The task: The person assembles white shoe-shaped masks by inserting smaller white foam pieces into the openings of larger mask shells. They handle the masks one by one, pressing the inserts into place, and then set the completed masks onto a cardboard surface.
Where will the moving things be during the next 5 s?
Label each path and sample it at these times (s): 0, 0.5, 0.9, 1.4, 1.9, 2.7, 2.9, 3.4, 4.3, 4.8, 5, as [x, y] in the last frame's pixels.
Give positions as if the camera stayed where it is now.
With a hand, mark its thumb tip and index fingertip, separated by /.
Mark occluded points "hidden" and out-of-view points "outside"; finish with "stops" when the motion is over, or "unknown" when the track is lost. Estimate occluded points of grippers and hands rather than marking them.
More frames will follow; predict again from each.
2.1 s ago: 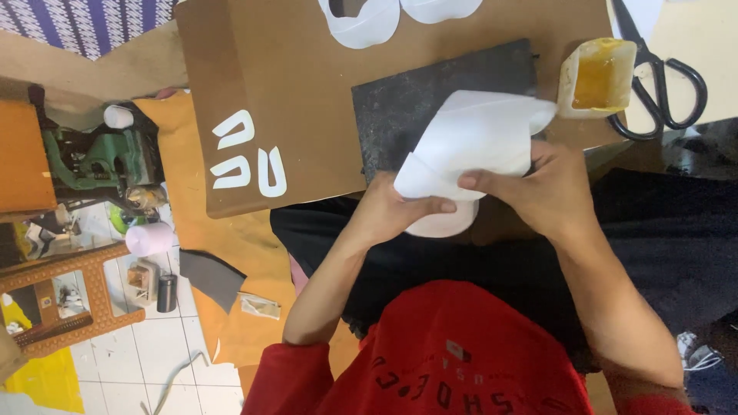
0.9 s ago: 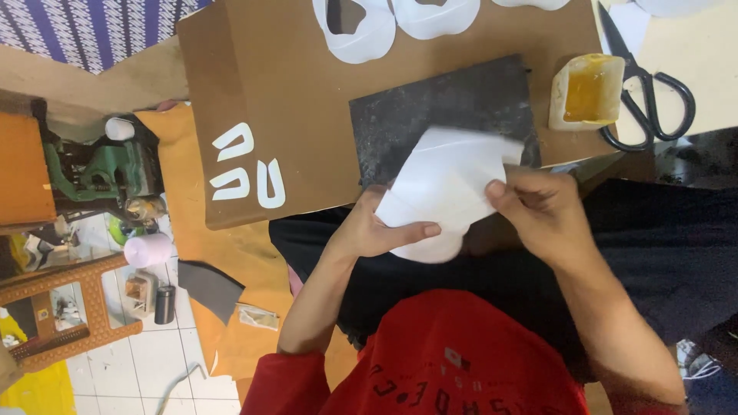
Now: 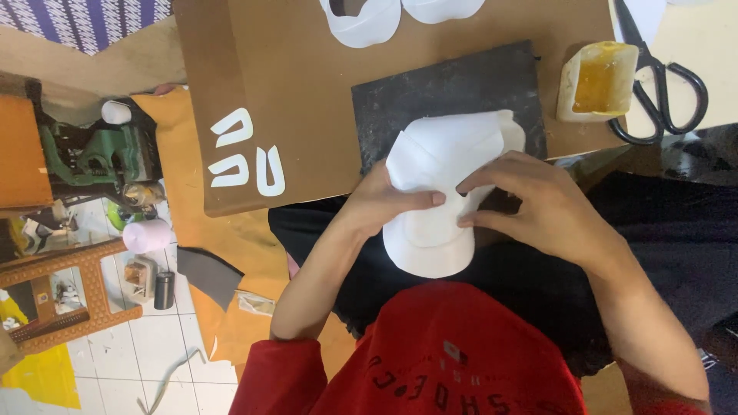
white shoe-shaped shell with attached trim: [444, 184] [425, 126] [426, 127] [423, 135] [431, 137] [424, 128] [418, 136] [415, 142] [419, 136] [409, 125] [403, 124]
left hand: [442, 199]/[443, 155] [431, 141]/[435, 134] [428, 147]/[434, 134] [429, 169]/[430, 158] [442, 136]/[434, 117] [428, 116]/[422, 144] [424, 131]/[413, 164] [428, 134]/[411, 154] [439, 156]/[423, 125] [434, 140]/[418, 124] [426, 136]/[407, 116]
right hand: [464, 228]/[462, 194] [459, 156]/[459, 141] [466, 159]/[467, 145] [462, 186]/[460, 166] [470, 148]/[463, 144] [438, 124]/[451, 117] [438, 137]/[445, 131] [439, 145]/[443, 138] [447, 152]/[458, 141] [451, 171]/[458, 163] [449, 172]/[456, 171]

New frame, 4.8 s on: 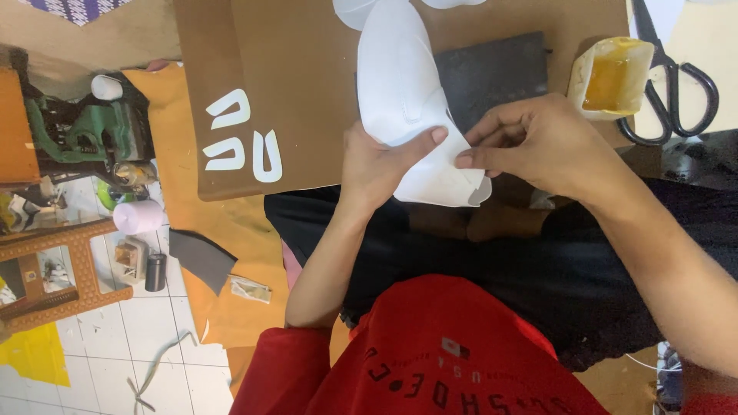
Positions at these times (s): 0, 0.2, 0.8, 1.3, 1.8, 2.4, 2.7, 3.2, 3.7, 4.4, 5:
white shoe-shaped shell with attached trim: [415, 115] [409, 113] [407, 102] [406, 134] [420, 128] [404, 128] [443, 128] [468, 110] [493, 90] [496, 113] [629, 88]
left hand: [440, 132]/[424, 114] [433, 128]/[412, 106] [457, 139]/[400, 103] [399, 126]/[404, 134] [417, 139]/[424, 148] [354, 119]/[369, 94] [396, 115]/[396, 103] [448, 158]/[434, 166] [437, 159]/[427, 171] [472, 143]/[473, 119] [605, 33]/[606, 47]
right hand: [456, 165]/[464, 157] [454, 166]/[461, 165] [461, 135]/[452, 150] [434, 147]/[424, 139] [430, 145]/[433, 155] [541, 136]/[515, 133] [452, 155]/[453, 118] [439, 128]/[458, 105] [469, 83]/[502, 62] [515, 119]/[520, 92] [705, 48]/[692, 41]

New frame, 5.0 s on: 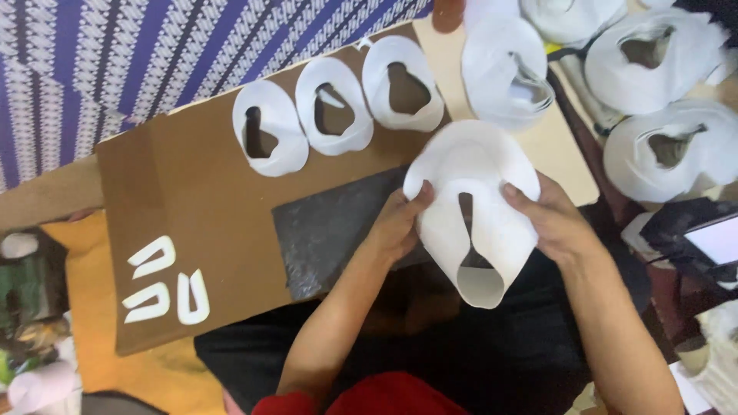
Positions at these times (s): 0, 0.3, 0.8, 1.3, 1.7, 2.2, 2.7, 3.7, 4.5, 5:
white shoe-shaped shell with attached trim: [473, 205] [540, 92] [508, 65] [473, 116] stops
white shoe-shaped shell: [270, 128] [270, 128] [270, 128] [270, 128] [287, 170] [340, 253] [350, 223] [331, 233] [331, 233] [342, 227]
white U-shaped foam piece: [193, 300] [193, 300] [193, 300] [193, 300] [193, 300] [193, 300] [193, 300] [193, 297] [350, 307] [404, 305]
left hand: [436, 181]/[445, 184] [501, 89]/[502, 71] [475, 59]/[461, 68] [291, 158]/[258, 133] [279, 243]/[282, 239] [272, 253]/[298, 235] [301, 222]/[303, 218] [182, 308]/[181, 308] [272, 260]/[276, 247] [341, 209]/[308, 190]
right hand: [498, 184]/[494, 176] [598, 75]/[596, 69] [544, 65]/[552, 59] [547, 79]/[541, 72] [356, 166]/[331, 197] [336, 221]/[335, 236] [370, 201]/[372, 195] [388, 236]/[387, 228] [340, 297]/[345, 282] [399, 287]/[397, 279]

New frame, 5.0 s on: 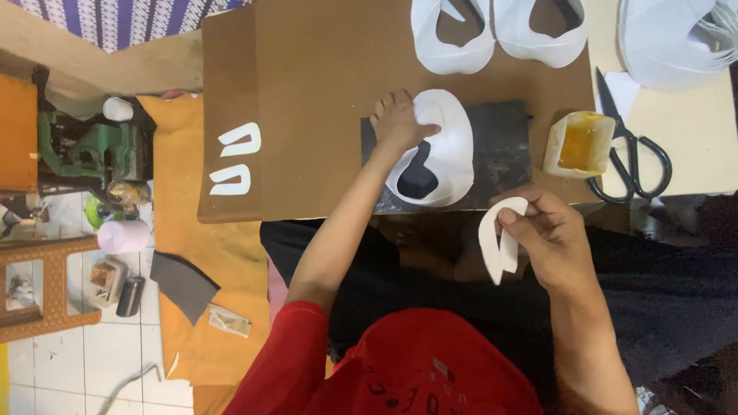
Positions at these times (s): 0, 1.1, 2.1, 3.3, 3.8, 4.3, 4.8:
white shoe-shaped shell: [432, 150] [456, 182] [463, 189] [476, 198] [464, 183] [492, 180] [478, 185]
white U-shaped foam piece: [499, 233] [462, 263] [467, 266] [499, 241] [517, 241] [518, 260] [515, 260]
left hand: [437, 130]/[407, 102] [443, 160]/[448, 184] [454, 174]/[459, 202] [469, 243]/[440, 232] [463, 236]/[456, 215] [455, 232]/[454, 223] [469, 235]/[443, 234]
right hand: [504, 211]/[502, 203] [464, 245]/[462, 247] [469, 251]/[470, 251] [483, 238]/[493, 234] [495, 249]/[506, 230] [487, 239]/[502, 234] [480, 242]/[492, 230]

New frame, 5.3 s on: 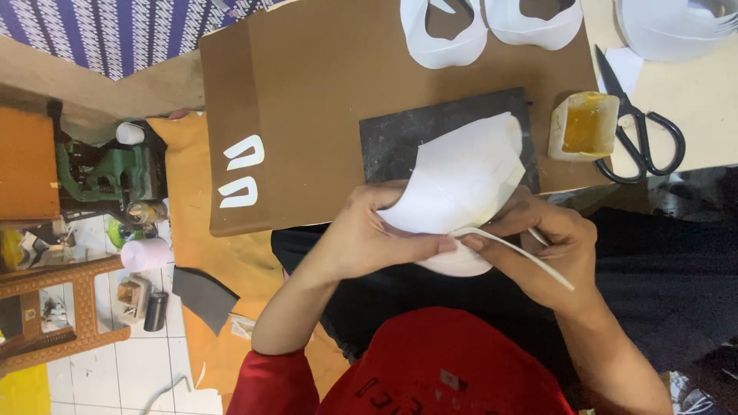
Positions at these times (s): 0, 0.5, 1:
white shoe-shaped shell: [458, 190] [445, 201] [444, 200]
white U-shaped foam piece: [510, 246] [490, 233] [479, 230]
left hand: [452, 247]/[444, 227] [441, 237]/[435, 225] [437, 241]/[423, 232]

